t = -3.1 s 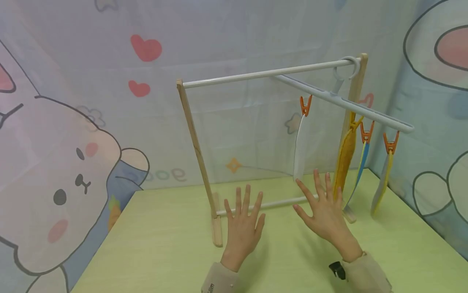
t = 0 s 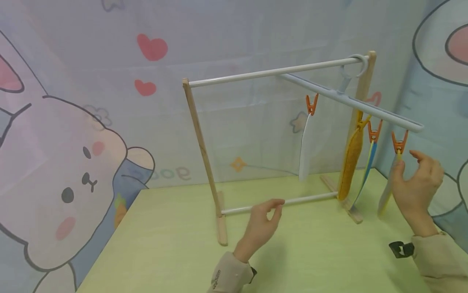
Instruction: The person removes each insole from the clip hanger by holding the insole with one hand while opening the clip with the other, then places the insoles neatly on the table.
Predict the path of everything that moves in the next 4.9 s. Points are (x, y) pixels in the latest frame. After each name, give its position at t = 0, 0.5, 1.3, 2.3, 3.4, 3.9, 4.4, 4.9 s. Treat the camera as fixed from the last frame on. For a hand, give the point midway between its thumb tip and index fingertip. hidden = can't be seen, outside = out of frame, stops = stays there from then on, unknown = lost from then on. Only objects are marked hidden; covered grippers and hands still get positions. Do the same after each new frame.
yellow insole with pale backing: (388, 187) (388, 187) (388, 187) (387, 197) (368, 224) (362, 215) (364, 216) (361, 219)
white hanger with clips: (341, 97) (341, 97) (341, 97) (341, 96) (326, 99) stops
left hand: (279, 201) (289, 200) (307, 202) (321, 206) (352, 212) (354, 213) (354, 223) (348, 226)
right hand: (396, 156) (402, 152) (392, 145) (383, 144) (356, 157) (357, 154) unknown

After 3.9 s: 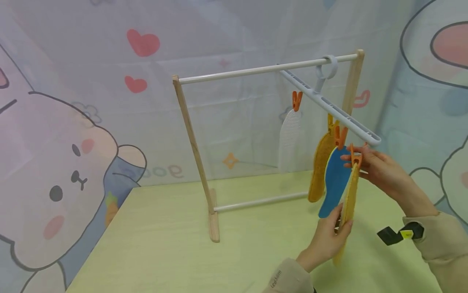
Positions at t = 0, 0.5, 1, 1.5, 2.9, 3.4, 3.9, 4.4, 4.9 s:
yellow insole with pale backing: (349, 210) (351, 211) (349, 214) (339, 221) (268, 238) (259, 246) (259, 251) stops
left hand: (342, 209) (342, 218) (336, 221) (327, 215) (263, 216) (252, 222) (250, 226) stops

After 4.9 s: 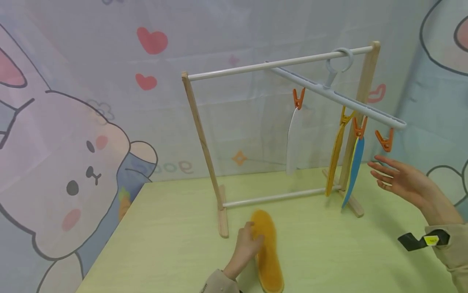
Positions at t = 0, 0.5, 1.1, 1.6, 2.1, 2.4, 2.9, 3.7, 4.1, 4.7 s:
blue and beige insole: (355, 171) (355, 171) (355, 171) (355, 171) (355, 171) (355, 171) (355, 171) (355, 171) (349, 174) (350, 196)
left hand: (256, 224) (256, 224) (261, 220) (272, 217) (283, 213) (288, 212) (293, 212) (294, 214) (297, 213) (311, 209)
right hand: (370, 158) (368, 159) (366, 157) (364, 150) (364, 145) (362, 143) (359, 137) (357, 126) (356, 125) (347, 130)

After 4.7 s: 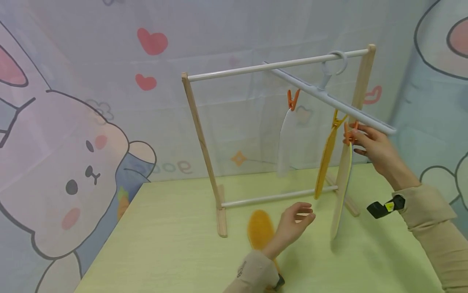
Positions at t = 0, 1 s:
blue and beige insole: (343, 188) (340, 197)
white hanger with clips: (321, 94) (310, 94)
left hand: (307, 207) (325, 213)
right hand: (342, 130) (329, 133)

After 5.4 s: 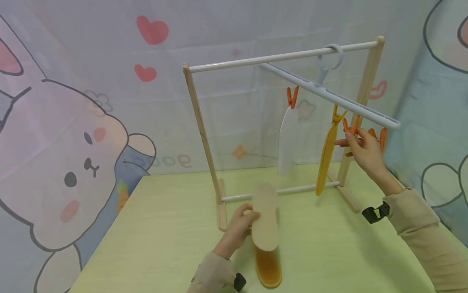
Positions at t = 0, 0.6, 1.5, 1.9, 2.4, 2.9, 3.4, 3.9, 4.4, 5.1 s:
blue and beige insole: (265, 216) (261, 229) (264, 241) (264, 243) (264, 247) stops
left hand: (256, 208) (251, 222) (254, 234) (250, 236) (245, 233) (240, 216) (250, 202) (265, 196) (280, 201) (285, 204)
right hand: (336, 135) (335, 141) (337, 144) (337, 146) (336, 146) (336, 145) (334, 143) (336, 132) (334, 122) (338, 111)

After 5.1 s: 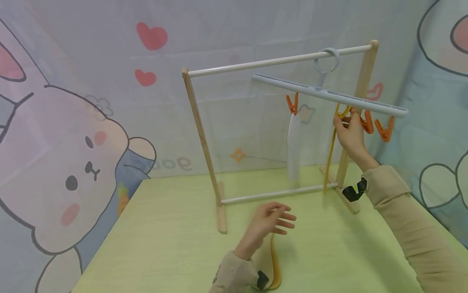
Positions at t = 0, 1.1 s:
fuzzy golden yellow insole: (330, 158) (324, 171)
left hand: (284, 205) (310, 204)

